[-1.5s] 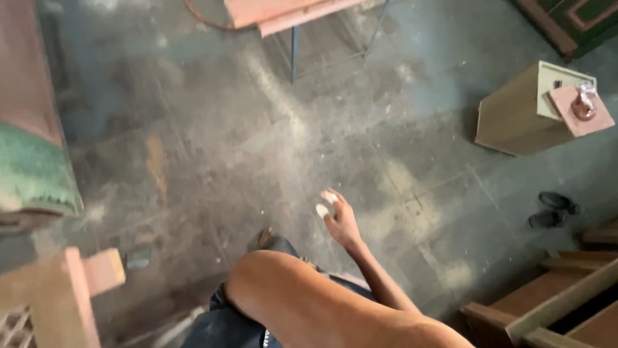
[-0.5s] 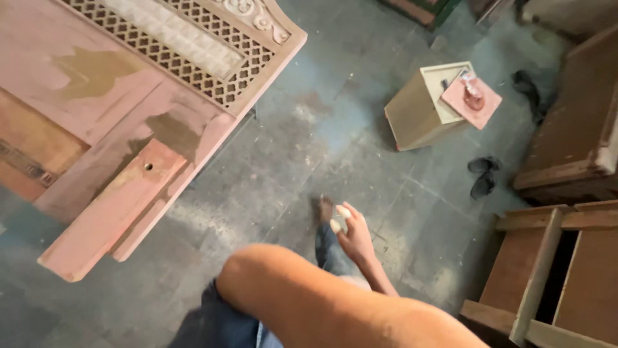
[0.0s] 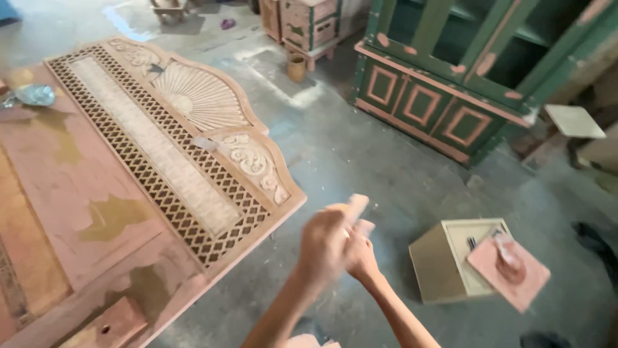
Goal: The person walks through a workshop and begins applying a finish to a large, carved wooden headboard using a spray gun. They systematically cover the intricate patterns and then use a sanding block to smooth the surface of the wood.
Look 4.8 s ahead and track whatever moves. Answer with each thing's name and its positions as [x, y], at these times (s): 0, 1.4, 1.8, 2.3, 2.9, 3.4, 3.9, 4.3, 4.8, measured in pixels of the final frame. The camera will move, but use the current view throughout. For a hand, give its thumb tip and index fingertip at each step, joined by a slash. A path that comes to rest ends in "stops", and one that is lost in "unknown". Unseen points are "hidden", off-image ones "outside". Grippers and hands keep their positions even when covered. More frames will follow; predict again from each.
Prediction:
metal spray gun with cup: [31, 96] [31, 96] [31, 96] [31, 96] [31, 96] [31, 96] [31, 96] [31, 96] [16, 93]
light gray sanding pad: [205, 143] [205, 143] [197, 144] [131, 83] [105, 79] [103, 84] [81, 97] [64, 88] [71, 94]
left hand: [348, 215]/[342, 193] [241, 126]/[229, 136] [204, 141]/[204, 146] [139, 85]/[134, 85] [105, 71]/[100, 82] [104, 73]/[98, 79] [78, 83]/[83, 89] [52, 71]/[62, 78] [56, 76]/[69, 81]
right hand: [337, 252]/[337, 233] [266, 75]/[260, 70] [212, 60]/[204, 58] [129, 48]/[120, 47] [82, 69]/[64, 71] [65, 67]/[47, 69] [35, 76]/[18, 79] outside outside

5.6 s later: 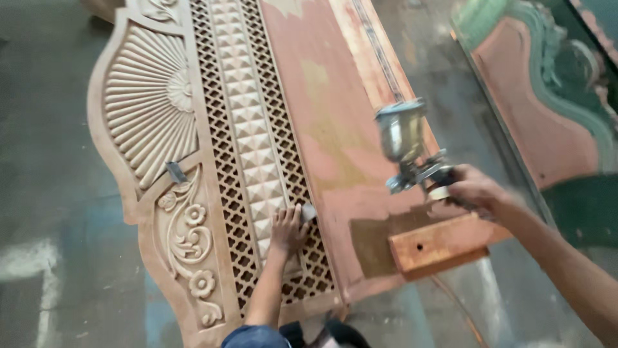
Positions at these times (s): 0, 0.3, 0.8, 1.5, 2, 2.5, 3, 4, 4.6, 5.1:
metal spray gun with cup: [409, 155] [538, 209] [591, 201] outside [392, 270] [353, 237] [269, 278] [224, 322] [192, 258] [201, 257]
light gray sanding pad: [307, 213] [310, 221] [351, 230] [379, 229] [375, 231] stops
orange air hose: [459, 307] [473, 338] [493, 345] [497, 330] [464, 315] [442, 334] [413, 334] outside outside outside
left hand: [306, 225]/[297, 205] [311, 232]/[297, 216] [355, 241]/[347, 220] [398, 237]/[384, 214] [367, 254]/[381, 262] [289, 290]/[283, 267] [236, 314]/[226, 290] outside/[224, 332] [169, 282]/[175, 257] [173, 185]/[185, 168]
right hand: [435, 199]/[428, 189] [505, 266]/[507, 251] outside outside [400, 327]/[394, 306] [352, 297]/[353, 290] [282, 340]/[288, 330] outside [179, 322]/[189, 308] [171, 316]/[186, 307]

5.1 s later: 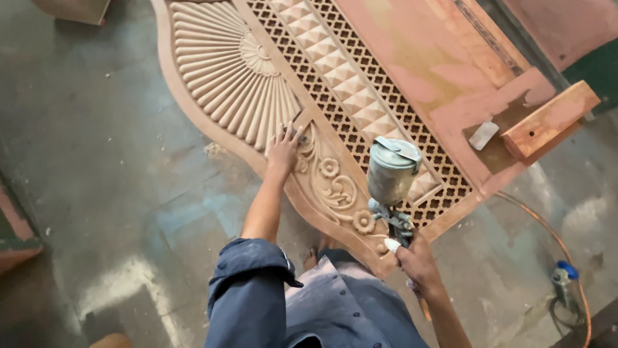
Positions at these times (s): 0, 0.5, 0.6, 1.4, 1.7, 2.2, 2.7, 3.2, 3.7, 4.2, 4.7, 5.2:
metal spray gun with cup: [390, 188] [371, 156] [374, 159] [394, 133] [429, 198] [397, 201] [360, 207] [339, 188] [333, 112] [294, 123] [278, 138] [316, 80]
small dark sandpaper piece: [289, 130] [336, 121] [345, 119] [416, 105] stops
orange air hose: [546, 227] [545, 191] [546, 205] [533, 205] [548, 223] [558, 224] [542, 211] [530, 208] [492, 161] [453, 150] [431, 146] [426, 140]
left hand: [293, 148]/[299, 128] [342, 130]/[343, 107] [353, 130]/[357, 107] [323, 188]/[333, 165] [323, 188]/[333, 167] [326, 198]/[334, 175] [298, 215]/[312, 198] [301, 202]/[303, 185] [275, 179]/[280, 159] [249, 166]/[259, 152] [246, 163]/[256, 150] [241, 160]/[251, 148]
right hand: [388, 241]/[392, 232] [357, 205]/[363, 202] [353, 203]/[359, 202] [362, 171]/[363, 175] [393, 226]/[397, 230] [365, 238]/[380, 231] [351, 254]/[365, 240] [330, 233]/[340, 226] [312, 153]/[319, 154] [279, 161]/[286, 158] [260, 178]/[281, 160] [290, 123]/[303, 117]

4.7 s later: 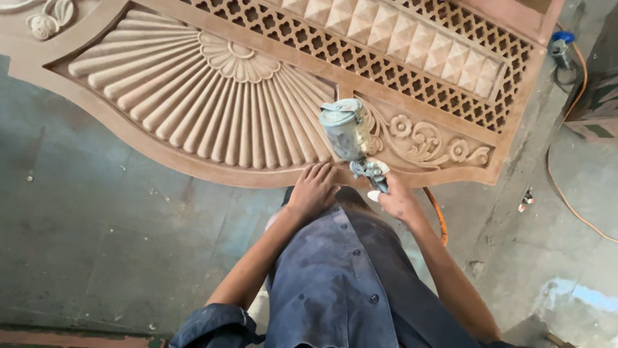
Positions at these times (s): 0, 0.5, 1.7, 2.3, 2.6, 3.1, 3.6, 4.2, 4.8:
metal spray gun with cup: [350, 143] [354, 54] [324, 147] [253, 134] [169, 123] [75, 48] [27, 24] [71, 79] [255, 148]
orange air hose: [582, 68] [584, 69] [579, 72] [336, 212] [261, 213] [161, 185] [127, 166] hidden hidden
left hand: [338, 189]/[333, 169] [333, 190]/[327, 171] [321, 189]/[316, 168] [244, 186]/[241, 169] [166, 168]/[167, 147] [97, 113]/[90, 93] [74, 103]/[57, 76] [119, 133]/[113, 114] [208, 199]/[220, 168]
right hand: [371, 195]/[371, 163] [358, 122]/[365, 105] [348, 201]/[345, 172] [265, 193]/[268, 174] [183, 184]/[193, 163] [102, 119]/[109, 97] [57, 97]/[68, 75] [103, 139]/[117, 116] [252, 206]/[266, 181]

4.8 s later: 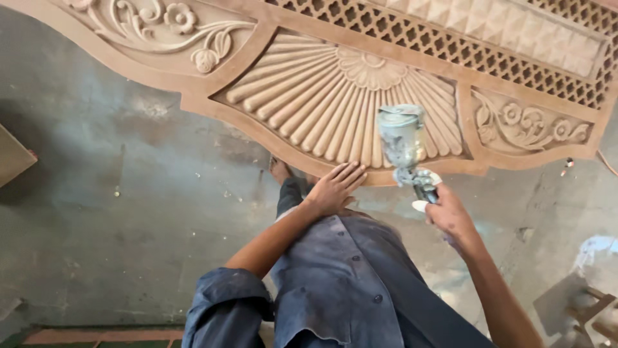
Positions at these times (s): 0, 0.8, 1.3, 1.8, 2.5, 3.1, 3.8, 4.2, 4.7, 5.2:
metal spray gun with cup: [405, 151] [241, 56] [212, 48] outside [465, 45] [348, 8] [280, 31] [316, 33] [340, 50] [292, 101]
orange air hose: hidden [345, 185] [304, 162] [326, 147] [400, 176] [368, 152] hidden hidden hidden [386, 192]
left hand: [354, 200]/[363, 171] [231, 119]/[203, 93] [217, 94]/[191, 64] [265, 89]/[260, 55] [280, 106]/[277, 75] [286, 105]/[283, 76] [269, 102]/[264, 76] [257, 121]/[256, 93] [290, 150]/[297, 120] [294, 147]/[295, 128]
right hand: [413, 204]/[416, 179] [270, 126]/[270, 113] [242, 110]/[243, 96] [307, 50]/[319, 34] [418, 97]/[428, 93] [340, 76]/[348, 65] [302, 94]/[306, 76] [319, 100]/[325, 90] [340, 119]/[349, 102] [317, 158]/[320, 134]

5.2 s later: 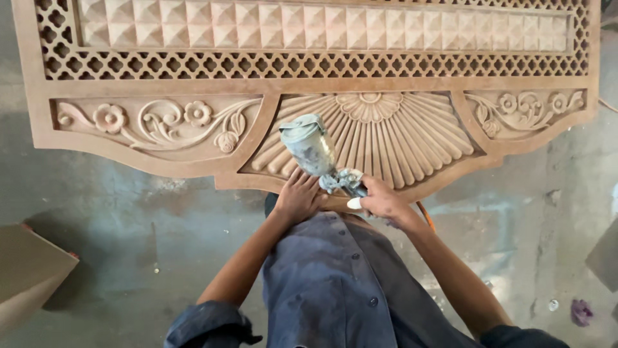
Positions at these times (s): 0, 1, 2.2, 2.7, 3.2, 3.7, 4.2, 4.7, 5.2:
metal spray gun with cup: [316, 157] [381, 146] [509, 103] [471, 58] [401, 74] [413, 97] [372, 116] [386, 120] [385, 128]
orange air hose: [427, 217] hidden [478, 202] [475, 184] hidden hidden hidden hidden hidden
left hand: [327, 195]/[322, 176] [356, 187]/[359, 162] [381, 188]/[390, 168] [381, 188]/[388, 169] [381, 188]/[389, 167] [380, 188]/[390, 167] [371, 180]/[371, 156] stops
right hand: [353, 202]/[349, 178] [396, 202]/[400, 174] [488, 155]/[493, 144] [458, 115]/[468, 107] [406, 127]/[412, 115] [414, 151]/[420, 140] [395, 170]/[397, 158] [404, 176]/[407, 163] [405, 184]/[410, 171]

